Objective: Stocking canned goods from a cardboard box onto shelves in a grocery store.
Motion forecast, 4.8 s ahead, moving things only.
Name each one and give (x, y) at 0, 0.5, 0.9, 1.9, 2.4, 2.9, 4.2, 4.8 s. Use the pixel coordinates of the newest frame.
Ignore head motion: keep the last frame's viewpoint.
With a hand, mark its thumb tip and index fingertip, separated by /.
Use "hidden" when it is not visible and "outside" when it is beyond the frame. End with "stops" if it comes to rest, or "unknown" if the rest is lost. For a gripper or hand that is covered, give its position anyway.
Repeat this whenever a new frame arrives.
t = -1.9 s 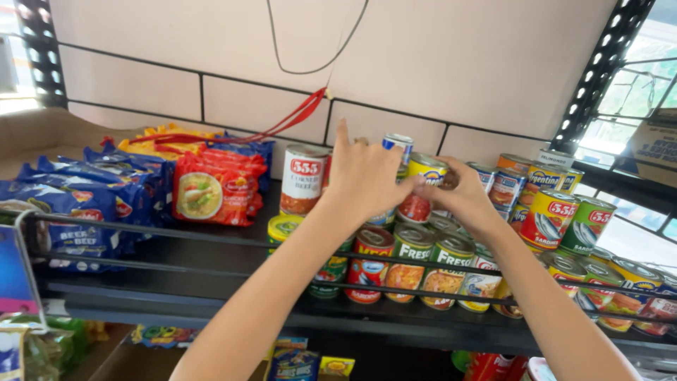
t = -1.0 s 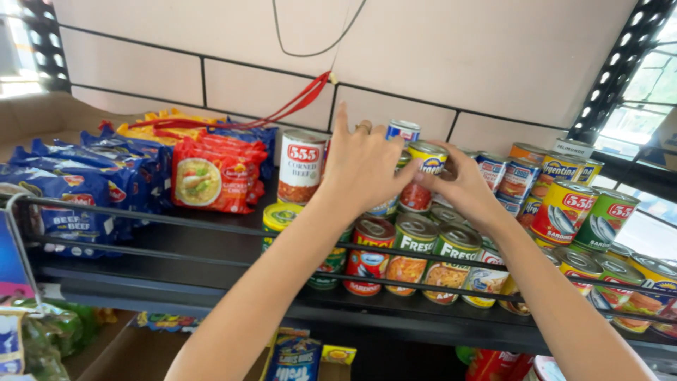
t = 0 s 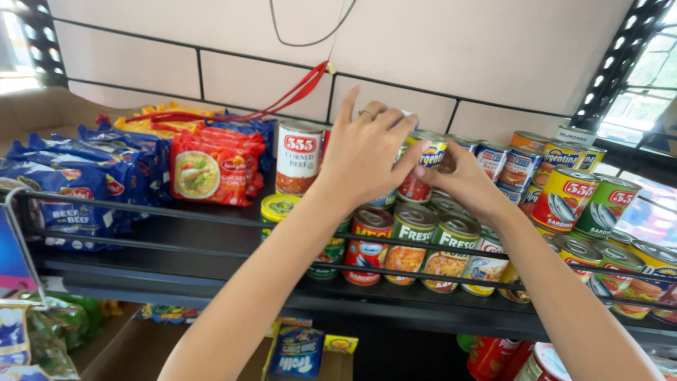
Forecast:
left hand: (421, 145)/(412, 118) (416, 117)/(425, 90) (486, 207)/(471, 184) outside outside outside outside outside
right hand: (416, 171)/(420, 146) (534, 125)/(530, 108) (569, 292)/(584, 260) outside outside outside outside outside

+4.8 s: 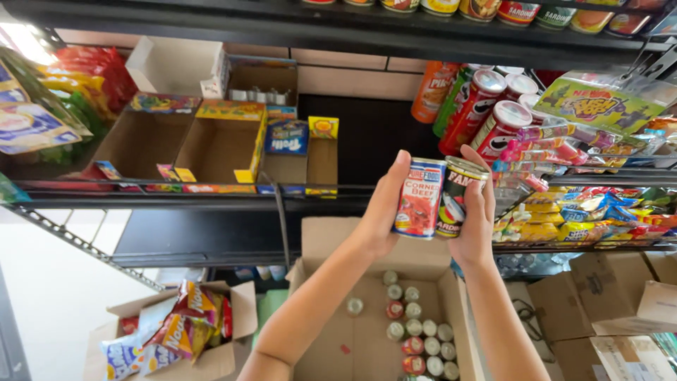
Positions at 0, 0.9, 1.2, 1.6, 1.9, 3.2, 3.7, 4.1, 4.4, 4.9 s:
blue Purefoods corned beef can: (419, 198) (433, 148) (457, 149) (439, 139) (428, 135) outside outside outside outside outside
black Family's sardines can: (458, 198) (494, 155) (520, 159) (505, 146) (489, 141) outside outside outside outside outside
left hand: (401, 156)/(434, 174) (407, 102)/(452, 119) (435, 106)/(473, 120) (415, 91)/(454, 108) (403, 90)/(447, 109) outside outside outside outside outside
right hand: (475, 179)/(467, 151) (534, 132)/(485, 116) (559, 137)/(514, 117) (538, 119)/(490, 103) (519, 115)/(471, 100) outside outside outside outside outside

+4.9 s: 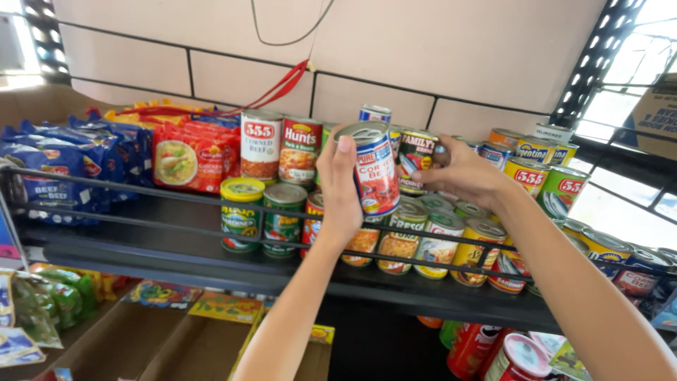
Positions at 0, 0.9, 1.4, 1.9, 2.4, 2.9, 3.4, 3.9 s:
blue Purefoods corned beef can: (374, 169) (379, 171) (379, 172) (385, 175) (415, 171) (460, 175) (451, 175) (451, 171)
left hand: (343, 137)/(371, 133) (353, 140)/(370, 133) (354, 142)/(372, 135) (370, 144)/(386, 141) (357, 141)/(378, 154) (416, 169)/(430, 131) (413, 175)/(434, 135) (417, 176)/(439, 134)
right hand: (415, 178)/(420, 147) (417, 178)/(414, 147) (416, 178)/(413, 149) (470, 126)/(479, 115) (419, 183)/(410, 127) (452, 170)/(471, 140) (444, 165)/(458, 141) (445, 167)/(464, 128)

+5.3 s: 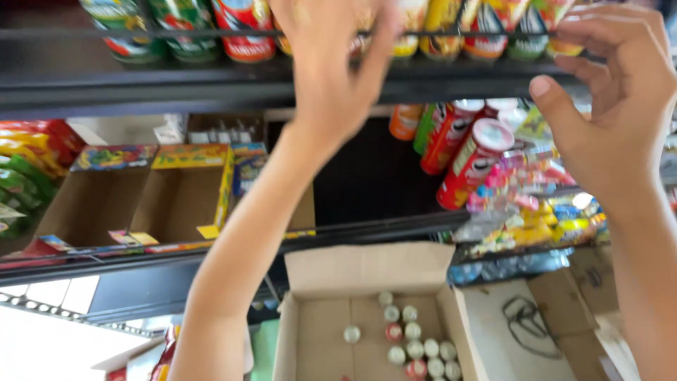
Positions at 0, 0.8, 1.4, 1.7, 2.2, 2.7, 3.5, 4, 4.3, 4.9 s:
red Hunt's pork and beans can: hidden hidden hidden (424, 304) (413, 311) (391, 298) (450, 289) (437, 281) (363, 306) (281, 357)
right hand: (540, 87)/(565, 50) (434, 300)/(432, 291) (413, 325)/(419, 303) (424, 310)/(431, 302) (423, 290)/(417, 282) (394, 311)/(404, 305) (500, 270)/(486, 264) (546, 288)/(531, 219) (490, 303)/(457, 221) (407, 327)/(363, 244)

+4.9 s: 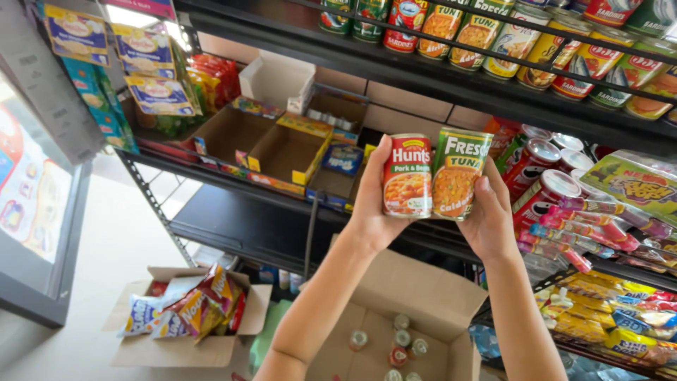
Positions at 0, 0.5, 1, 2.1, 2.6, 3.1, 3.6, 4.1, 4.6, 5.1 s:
red Hunt's pork and beans can: (408, 176) (454, 142) (528, 11) outside outside outside (617, 7) outside outside outside
green Fresca tuna caldereta can: (459, 174) (519, 99) outside outside (667, 0) (652, 6) stops
left hand: (382, 140)/(427, 148) (441, 98)/(477, 112) outside outside outside outside outside outside outside outside
right hand: (485, 175)/(466, 146) (509, 116)/(511, 96) outside outside (665, 62)/(671, 58) outside outside outside outside outside

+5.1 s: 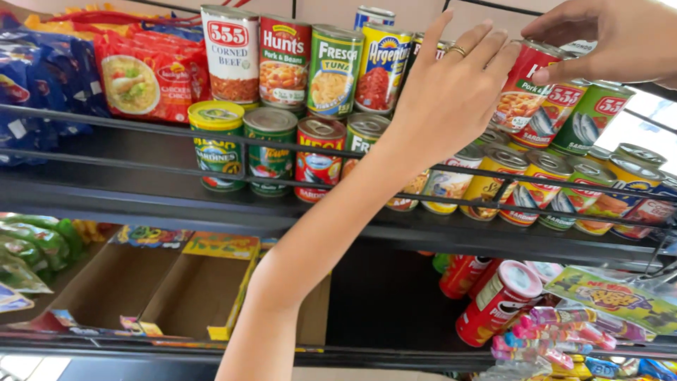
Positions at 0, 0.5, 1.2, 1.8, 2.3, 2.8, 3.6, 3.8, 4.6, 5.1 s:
red Hunt's pork and beans can: (524, 88) (515, 100) (511, 107) (507, 106) (499, 117) stops
blue Purefoods corned beef can: (501, 70) (501, 70) (501, 70) (501, 70) (481, 75) (476, 75) hidden hidden (446, 42) (469, 67)
left hand: (495, 81)/(512, 45) (480, 92)/(501, 55) (476, 89)/(502, 55) (445, 72)/(459, 24) (433, 72)/(456, 32) (426, 75)/(443, 50) (421, 63)/(426, 49) (420, 71)/(424, 57) (424, 63)/(429, 46) (429, 63)/(439, 50)
right hand: (537, 86)/(535, 34) (535, 91)/(518, 53) (526, 102)/(516, 60) (501, 87)/(489, 44) (487, 54)/(479, 43) (429, 65)/(429, 61) (402, 108)/(405, 104) (403, 73)/(406, 72) (459, 46)/(451, 24) (490, 78)/(470, 27)

